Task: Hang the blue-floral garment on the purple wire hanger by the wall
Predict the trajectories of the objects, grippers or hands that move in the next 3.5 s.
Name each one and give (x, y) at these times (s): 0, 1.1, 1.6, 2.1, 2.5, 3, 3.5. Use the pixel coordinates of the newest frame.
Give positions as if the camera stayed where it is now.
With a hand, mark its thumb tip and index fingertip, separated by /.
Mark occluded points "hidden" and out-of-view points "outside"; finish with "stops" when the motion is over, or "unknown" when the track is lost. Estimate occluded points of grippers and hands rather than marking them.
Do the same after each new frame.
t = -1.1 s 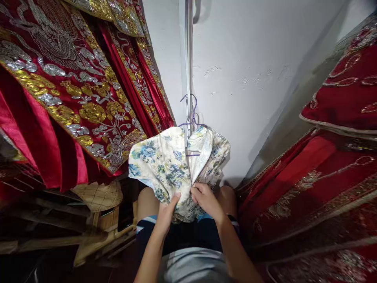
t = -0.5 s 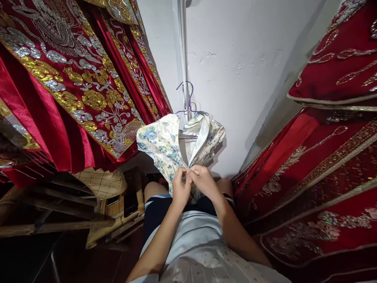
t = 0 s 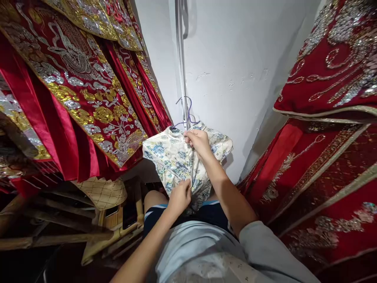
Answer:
blue-floral garment: (187, 164) (185, 167) (195, 175) (194, 190) (196, 188) (184, 167) (188, 168)
left hand: (188, 190)/(190, 191) (151, 161)/(151, 161) (173, 160)/(174, 164) (199, 170)/(202, 163) (180, 195)/(168, 199) (155, 156)/(149, 161) (166, 139)/(167, 136)
right hand: (185, 132)/(185, 137) (191, 172)/(191, 176) (199, 183)/(203, 188) (198, 169)/(187, 177) (212, 181)/(206, 178) (201, 142)/(197, 140) (206, 146)/(210, 149)

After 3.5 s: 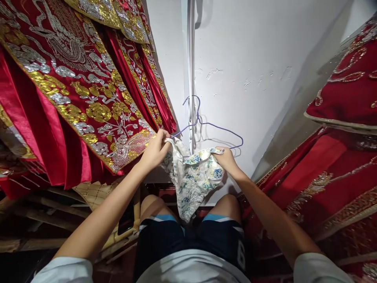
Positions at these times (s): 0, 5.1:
blue-floral garment: (192, 178) (180, 170)
left hand: (169, 143)/(170, 139) (177, 192)/(176, 187)
right hand: (213, 153)/(217, 157) (196, 180)/(199, 189)

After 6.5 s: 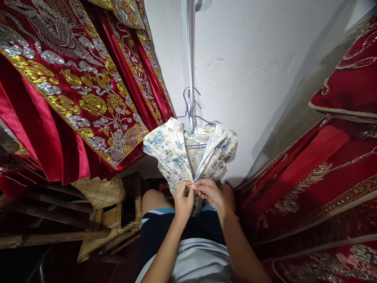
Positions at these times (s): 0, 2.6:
blue-floral garment: (190, 159) (203, 197)
left hand: (193, 185)/(193, 188) (199, 189)/(200, 195)

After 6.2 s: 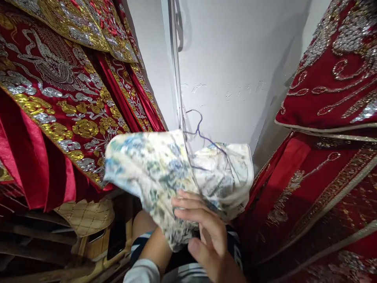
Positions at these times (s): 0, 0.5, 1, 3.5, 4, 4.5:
blue-floral garment: (177, 181) (177, 189) (171, 179) (192, 196) (194, 210) (207, 208)
right hand: (188, 246)/(176, 215) (197, 199)/(186, 200) (189, 190)/(192, 201) (205, 175)/(199, 180) unknown

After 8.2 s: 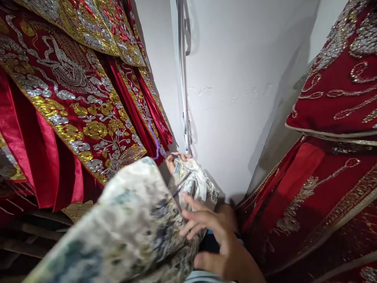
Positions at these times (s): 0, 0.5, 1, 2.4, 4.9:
blue-floral garment: hidden hidden (170, 189) (178, 179) (191, 241)
right hand: (196, 268)/(187, 213) (208, 215)/(198, 212) (194, 200)/(195, 211) (182, 145)/(182, 156) unknown

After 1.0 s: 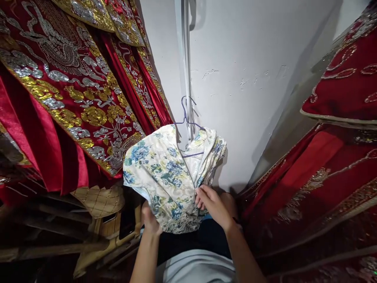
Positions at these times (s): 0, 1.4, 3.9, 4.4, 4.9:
blue-floral garment: (173, 177) (180, 167) (193, 224) (202, 211) (178, 191)
left hand: (173, 196)/(174, 191) (188, 200)/(186, 203) (196, 198)/(202, 184) (180, 229)/(176, 223) (149, 194)/(151, 197)
right hand: (196, 188)/(196, 197) (184, 133)/(184, 144) unknown

